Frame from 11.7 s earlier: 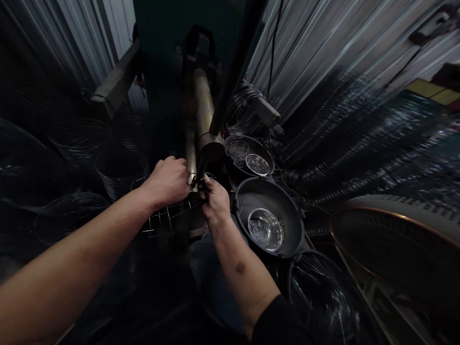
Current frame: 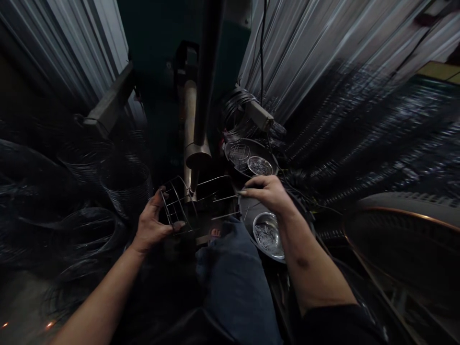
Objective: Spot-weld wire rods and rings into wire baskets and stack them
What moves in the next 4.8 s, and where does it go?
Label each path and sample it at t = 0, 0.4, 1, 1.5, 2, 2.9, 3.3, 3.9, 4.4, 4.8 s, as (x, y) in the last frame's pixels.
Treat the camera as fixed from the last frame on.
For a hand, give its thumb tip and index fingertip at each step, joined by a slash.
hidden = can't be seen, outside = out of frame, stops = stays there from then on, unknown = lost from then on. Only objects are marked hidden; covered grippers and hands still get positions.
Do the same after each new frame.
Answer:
round wire basket frame: (178, 205) (174, 202) (177, 199) (179, 199) (181, 200) (183, 203) (178, 242) (174, 290) (174, 269) (174, 257)
thin curved wire rods: (216, 195) (209, 191) (208, 186) (209, 186) (210, 185) (211, 186) (213, 226) (200, 273) (207, 246) (209, 226)
left hand: (183, 222)/(164, 188) (181, 219)/(161, 185) (184, 214)/(165, 180) (184, 212)/(166, 179) (185, 211)/(170, 182) (186, 214)/(172, 184) (178, 259)/(160, 218) (160, 308)/(160, 260) (173, 284)/(157, 246) (176, 277)/(158, 240)
right hand: (240, 191)/(243, 190) (214, 191)/(220, 189) (215, 185)/(220, 183) (215, 183)/(220, 182) (215, 181)/(220, 180) (220, 180)/(225, 179) (228, 226)/(230, 217) (183, 262)/(187, 259) (219, 230)/(221, 223) (202, 227)/(203, 228)

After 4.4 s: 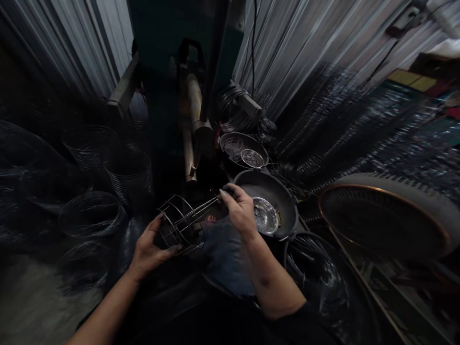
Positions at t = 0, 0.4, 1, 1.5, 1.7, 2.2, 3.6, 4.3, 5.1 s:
round wire basket frame: (180, 226) (179, 219) (185, 204) (184, 193) (184, 190) (184, 181) (185, 183) (182, 180) (185, 178)
thin curved wire rods: (206, 210) (208, 197) (212, 190) (210, 180) (209, 176) (210, 168) (210, 165) (207, 161) (208, 160)
left hand: (178, 242)/(164, 214) (181, 236)/(164, 209) (184, 222)/(169, 194) (184, 212)/(170, 184) (184, 209)/(168, 181) (185, 199)/(169, 171) (187, 201)/(168, 175) (186, 198)/(166, 173) (189, 194)/(172, 172)
right hand: (216, 193)/(218, 190) (203, 195)/(203, 197) (208, 179)/(211, 184) (208, 169)/(210, 177) (206, 165)/(210, 174) (206, 156)/(209, 165) (206, 160)/(210, 166) (203, 158)/(207, 162) (201, 152)/(207, 158)

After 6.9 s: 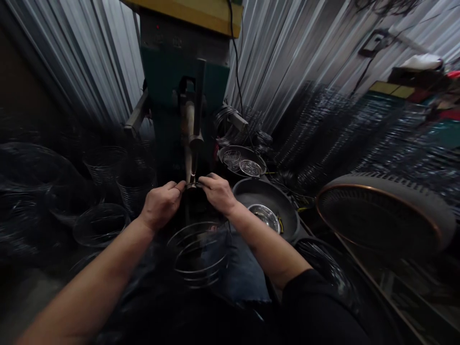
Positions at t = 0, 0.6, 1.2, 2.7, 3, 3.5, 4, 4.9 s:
thin curved wire rods: (192, 185) (192, 179) stops
left hand: (184, 191)/(186, 184) (185, 182)/(187, 183) stops

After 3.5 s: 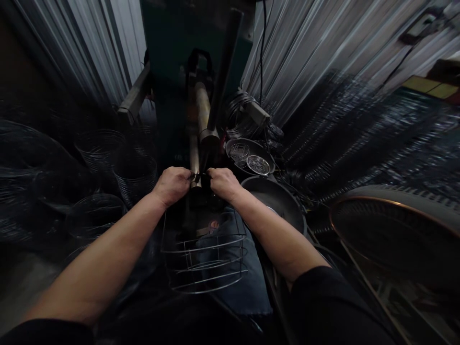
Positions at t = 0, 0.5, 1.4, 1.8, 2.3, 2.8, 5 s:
round wire basket frame: (205, 261) (205, 260) (204, 259) (203, 258) (201, 257) (199, 255) (186, 221)
thin curved wire rods: (200, 174) (200, 175) (199, 174) (200, 174) (202, 174) (202, 173) (206, 203)
left hand: (190, 178)/(195, 177) (190, 179)/(195, 177) (192, 179)/(195, 177) (193, 179)/(195, 181) (186, 183)/(184, 178) (187, 181)/(184, 176) (167, 222)/(169, 219)
right hand: (212, 178)/(207, 178) (212, 178)/(208, 178) (213, 179)/(208, 178) (210, 178)/(207, 178) (216, 176)/(216, 179) (216, 175)/(219, 179) (269, 219)/(271, 219)

